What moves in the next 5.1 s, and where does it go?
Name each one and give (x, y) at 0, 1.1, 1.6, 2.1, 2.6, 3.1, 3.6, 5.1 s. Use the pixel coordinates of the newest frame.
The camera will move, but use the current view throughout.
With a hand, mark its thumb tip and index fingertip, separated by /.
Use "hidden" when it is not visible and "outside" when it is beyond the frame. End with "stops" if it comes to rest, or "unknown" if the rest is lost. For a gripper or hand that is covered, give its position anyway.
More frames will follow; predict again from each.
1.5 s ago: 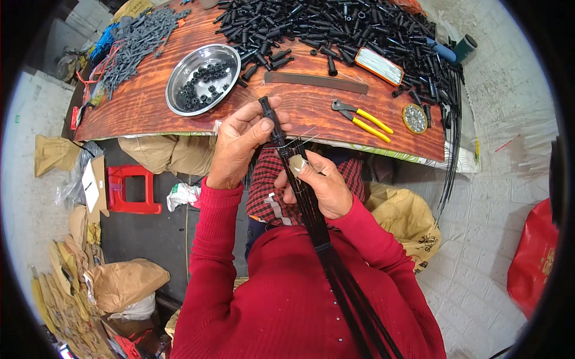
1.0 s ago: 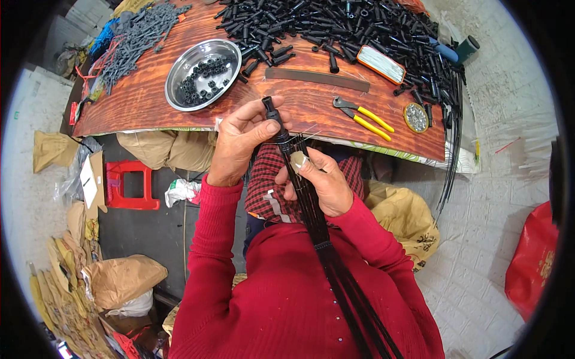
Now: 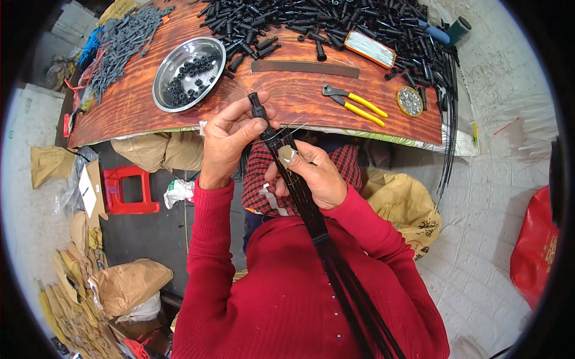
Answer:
black umbrella rib frame: (313, 217) (315, 218) (312, 216) (315, 216) (310, 125) (265, 91) (249, 94) (262, 125)
left hand: (265, 123)/(263, 95) (266, 124)/(262, 101) (268, 144)/(254, 101) (269, 146)/(260, 102) (292, 195)/(270, 106) (288, 88)/(254, 58) (254, 71)/(248, 68) (251, 86)/(247, 72)
right hand: (287, 152)/(275, 155) (292, 150)/(277, 155) (290, 150)/(273, 152) (289, 151)/(272, 151) (313, 89)/(303, 85) (275, 77)/(272, 61) (260, 87)/(263, 65) (269, 98)/(260, 100)

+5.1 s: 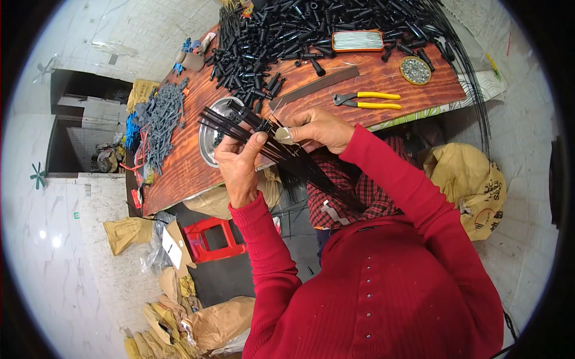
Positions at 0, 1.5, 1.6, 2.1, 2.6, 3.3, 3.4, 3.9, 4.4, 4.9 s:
black umbrella rib frame: (286, 156) (287, 156) (289, 157) (286, 160) (286, 161) (283, 166) (285, 165) (282, 158) (281, 159) (281, 167)
left hand: (262, 131)/(254, 121) (265, 129)/(256, 116) (264, 132)/(257, 117) (267, 140)/(260, 122) (262, 139)/(252, 123) (264, 147)/(255, 130) (264, 146)/(256, 129) (265, 140)/(253, 122) (270, 143)/(257, 125) (264, 153)/(250, 132)
right hand: (282, 133)/(278, 136) (283, 140)/(291, 136) (283, 139)/(291, 140) (285, 148)/(281, 143) (281, 151)/(289, 148) (280, 154)/(286, 149) (279, 152)/(287, 148) (282, 145)/(288, 142) (285, 144)/(292, 142) (283, 153)/(288, 153)

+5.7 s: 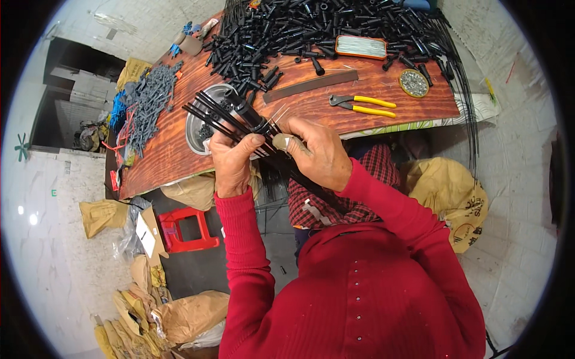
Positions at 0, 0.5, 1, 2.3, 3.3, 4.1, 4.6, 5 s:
left hand: (262, 135)/(249, 116) (259, 133)/(246, 118) (261, 134)/(246, 119) (269, 131)/(262, 112) (268, 139)/(258, 117) (261, 137)/(250, 114) stops

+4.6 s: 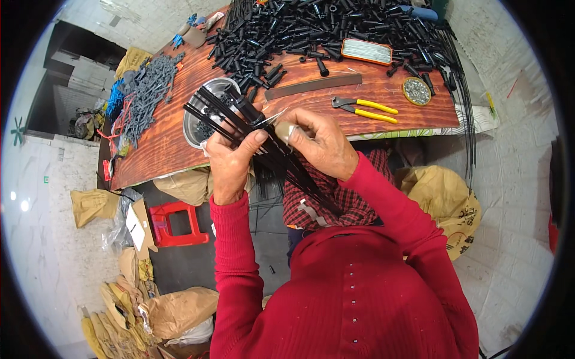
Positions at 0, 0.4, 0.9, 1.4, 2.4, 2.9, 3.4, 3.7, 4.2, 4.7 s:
black umbrella rib frame: (271, 150) (274, 148) (273, 148) (273, 149) (277, 148) (275, 149) (275, 151) (274, 145) (274, 142) (230, 134)
left hand: (265, 131)/(255, 110) (266, 129)/(254, 107) (264, 128)/(254, 109) (265, 128)/(254, 106) (271, 127)/(261, 106) (268, 127)/(263, 105) (271, 130)/(264, 106) (271, 124)/(263, 97) (268, 113)/(255, 90) (212, 114)/(202, 90)
right hand: (286, 130)/(284, 129) (289, 129)/(287, 127) (289, 131)/(286, 127) (290, 130)/(287, 121) (292, 130)/(292, 124) (292, 134)/(291, 128) (288, 137)/(290, 131) (288, 134)/(292, 129) (285, 131)/(286, 121) (332, 152)/(333, 156)

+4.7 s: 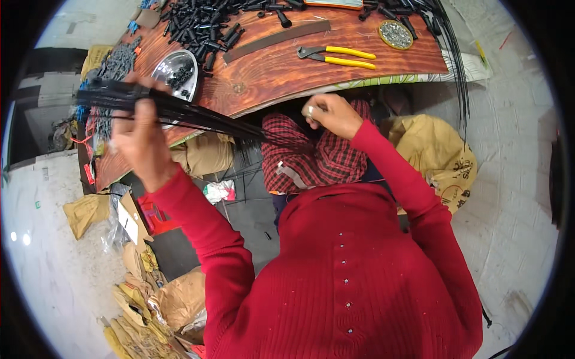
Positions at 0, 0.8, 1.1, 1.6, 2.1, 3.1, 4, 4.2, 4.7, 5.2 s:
black umbrella rib frame: (180, 109) (226, 116) (229, 116) (228, 118) (208, 118) (221, 117) (222, 130) (221, 130) (232, 122) (244, 112)
left hand: (154, 93)/(142, 70) (211, 97)/(200, 72) (218, 97)/(206, 73) (219, 99)/(208, 72) (191, 105)/(183, 75) (207, 99)/(198, 78) (198, 124)/(197, 87) (203, 122)/(201, 85) (222, 104)/(213, 78) (235, 88)/(224, 61)
right hand: (307, 109)/(308, 114) (238, 103)/(242, 90) (236, 98)/(241, 92) (235, 104)/(241, 96) (238, 112)/(232, 100) (250, 104)/(231, 83) (233, 106)/(229, 106) (226, 103)/(219, 99) (231, 101)/(230, 93) (247, 88)/(257, 92)

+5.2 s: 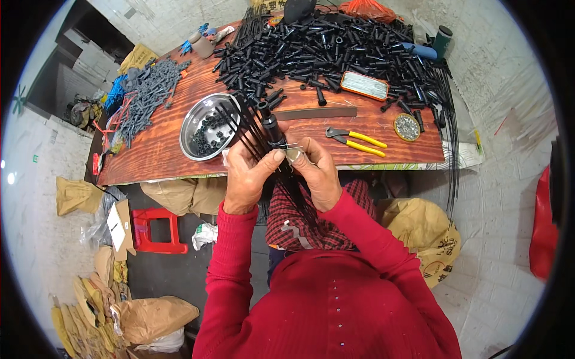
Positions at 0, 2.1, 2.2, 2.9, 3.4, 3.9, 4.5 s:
black umbrella rib frame: (282, 171) (294, 162) (289, 161) (283, 159) (283, 150) (289, 135) (288, 136)
left hand: (284, 151)/(278, 126) (290, 140)/(288, 120) (281, 140)/(276, 119) (287, 142)/(283, 119) (293, 140)/(289, 121) stops
right hand: (288, 153)/(293, 158) (301, 149)/(306, 141) (308, 150)/(312, 141) (361, 148)/(368, 142) (351, 165)/(351, 156) (360, 153)/(358, 135) (356, 152)/(365, 136)

